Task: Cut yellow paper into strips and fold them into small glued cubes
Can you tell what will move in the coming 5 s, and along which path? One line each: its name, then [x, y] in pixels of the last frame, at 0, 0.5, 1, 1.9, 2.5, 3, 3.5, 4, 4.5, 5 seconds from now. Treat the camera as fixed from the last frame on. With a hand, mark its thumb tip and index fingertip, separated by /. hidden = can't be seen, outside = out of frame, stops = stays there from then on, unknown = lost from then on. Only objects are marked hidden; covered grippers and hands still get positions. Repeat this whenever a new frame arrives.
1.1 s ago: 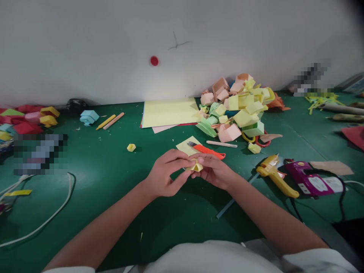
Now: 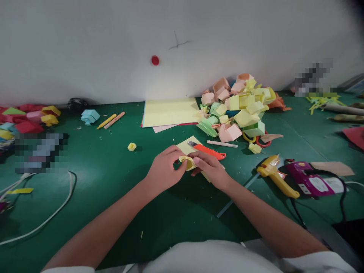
larger yellow paper cube: [189, 163] [189, 163] [188, 164] [189, 168] [190, 171] [190, 172] [193, 165] [194, 166] [192, 170] [195, 170]
left hand: [186, 159]/[187, 164] [187, 167]/[188, 167] [185, 164]/[188, 163] [183, 168]/[186, 172] [191, 169]/[190, 167] [190, 170]/[188, 171] [190, 162]/[193, 158] [191, 164]/[194, 161] [187, 167]/[193, 164] [189, 164]/[196, 164]
right hand: [193, 158]/[187, 161] [192, 165]/[193, 166] [191, 167]/[194, 167] [192, 169]/[197, 171] [192, 169]/[193, 170] [193, 171]/[192, 170] [193, 160]/[189, 158] [193, 159]/[190, 165] [190, 165]/[192, 165] [193, 166]/[194, 166]

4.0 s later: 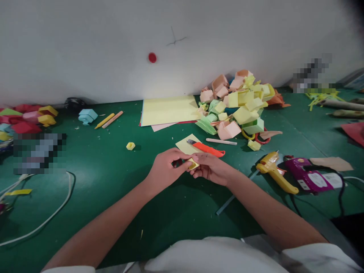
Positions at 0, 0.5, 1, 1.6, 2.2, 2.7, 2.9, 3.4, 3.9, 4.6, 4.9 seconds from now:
larger yellow paper cube: [193, 164] [191, 168] [194, 168] [195, 168] [194, 170] [195, 172] [193, 172] [191, 170] [191, 165] [191, 167] [189, 168]
left hand: [190, 162]/[193, 159] [186, 165]/[192, 162] [188, 162]/[194, 162] [189, 165]/[192, 168] [190, 166]/[195, 167] [190, 166]/[195, 168] [191, 168]/[196, 172] [187, 165]/[188, 172] [187, 166]/[192, 158] [183, 166]/[189, 160] [184, 166]/[184, 171]
right hand: [192, 157]/[189, 163] [189, 163]/[191, 163] [191, 164]/[193, 164] [192, 165]/[187, 158] [192, 169]/[183, 160] [193, 171]/[184, 161] [192, 172]/[183, 163] [191, 170]/[182, 160] [191, 166]/[183, 159] [195, 166]/[181, 157] [191, 169]/[179, 159]

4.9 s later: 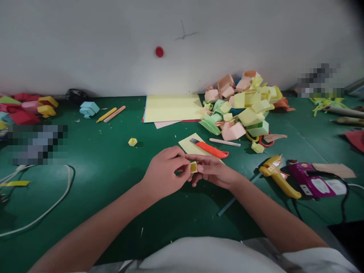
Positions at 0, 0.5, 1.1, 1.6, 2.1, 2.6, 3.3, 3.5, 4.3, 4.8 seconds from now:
larger yellow paper cube: [193, 167] [191, 168] [192, 162] [192, 160] [194, 168] [191, 182] [196, 177] [191, 185] stops
smaller yellow paper cube: [133, 142] [133, 142] [133, 141] [155, 145] [179, 166] [181, 173] [182, 172] [183, 173] [186, 173] [190, 175]
left hand: [188, 165]/[188, 170] [185, 164]/[184, 173] [139, 147]/[133, 140] [156, 149]/[153, 143] [179, 168]/[176, 158] [184, 173]/[178, 170] [178, 176]/[181, 168] [178, 178]/[182, 170] [181, 177]/[187, 174] [184, 178]/[188, 180]
right hand: [196, 168]/[183, 157] [193, 169]/[181, 158] [194, 164]/[191, 156] [196, 160]/[190, 153] [197, 170]/[190, 153] [192, 187]/[181, 167] [198, 179]/[190, 169] [194, 179]/[185, 174] [191, 172]/[189, 178] [193, 171]/[186, 172]

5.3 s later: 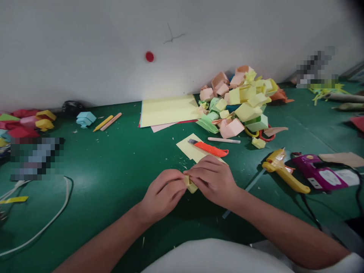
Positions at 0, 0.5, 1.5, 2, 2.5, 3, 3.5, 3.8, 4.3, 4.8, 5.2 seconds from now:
larger yellow paper cube: [192, 187] [192, 187] [190, 170] [187, 167] [186, 173] [182, 176] [185, 173] [185, 174] [186, 171] [184, 178] [184, 178]
smaller yellow paper cube: [187, 180] [173, 165] [180, 174] [178, 173] [179, 175] [175, 177] [179, 174] [180, 174] [178, 172] [180, 169] [185, 178]
left hand: [183, 185]/[187, 186] [171, 169]/[171, 161] [181, 179]/[180, 172] [179, 175]/[181, 170] [181, 181]/[179, 174] [184, 186]/[174, 178] [179, 179]/[177, 170] [177, 181]/[180, 171] [173, 177]/[176, 168] [172, 163]/[174, 178] [182, 174]/[185, 187]
right hand: [191, 174]/[184, 177] [198, 194]/[188, 186] [190, 182]/[188, 165] [186, 173]/[185, 164] [185, 171]/[181, 168] [181, 174]/[176, 175] [185, 171]/[180, 175] [184, 171]/[179, 173] [185, 169]/[180, 171] [194, 174]/[187, 162] [187, 175]/[184, 175]

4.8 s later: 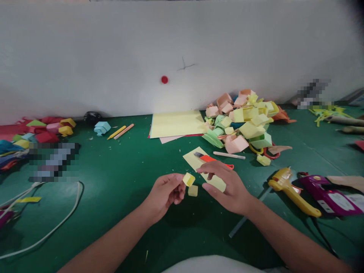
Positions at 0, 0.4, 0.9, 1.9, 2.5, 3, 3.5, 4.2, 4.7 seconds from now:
smaller yellow paper cube: [189, 180] [194, 189] [191, 196] [187, 191] [188, 193] [188, 198] [189, 205] [179, 172] [173, 174]
left hand: [182, 173]/[183, 188] [191, 184]/[194, 198] [189, 194]/[183, 204] [187, 191]/[189, 192] [186, 188]/[190, 191] [183, 194]/[189, 194] [184, 199]/[186, 206] [174, 175]/[183, 165] [174, 176]/[174, 174]
right hand: [203, 185]/[197, 173] [196, 185]/[193, 186] [192, 196]/[190, 195] [192, 194]/[189, 194] [194, 197]/[192, 201] [198, 207]/[192, 202] [193, 207]/[193, 205] [194, 201]/[186, 188] [197, 194]/[188, 188]

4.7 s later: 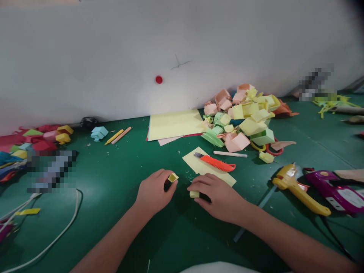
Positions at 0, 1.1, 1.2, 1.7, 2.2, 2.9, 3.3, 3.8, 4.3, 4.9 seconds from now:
smaller yellow paper cube: [173, 178] [156, 166] stops
orange utility knife: [215, 162] [209, 161] [208, 162] [212, 157] [212, 148] [207, 155] [208, 152] [212, 150] [210, 153] [209, 155]
cut piece of yellow paper: [209, 169] [209, 169] [209, 169] [209, 169] [209, 169] [209, 169] [209, 169] [202, 169] [195, 161] [191, 157]
left hand: [173, 180]/[174, 177] [175, 175]/[177, 168] [183, 176]/[186, 170] [191, 179]/[194, 173] [189, 177]/[195, 175] [188, 177]/[195, 174] [187, 178]/[195, 173] [185, 174]/[191, 169] [183, 171]/[187, 165] [180, 171]/[185, 167]
right hand: [198, 198]/[189, 192] [216, 168]/[207, 157] [215, 169]/[206, 158] [217, 157]/[209, 152] [216, 152]/[211, 148] [212, 159]/[205, 153] [213, 157]/[209, 153] [215, 155]/[213, 151] [212, 158]/[211, 153] [211, 159]/[210, 154]

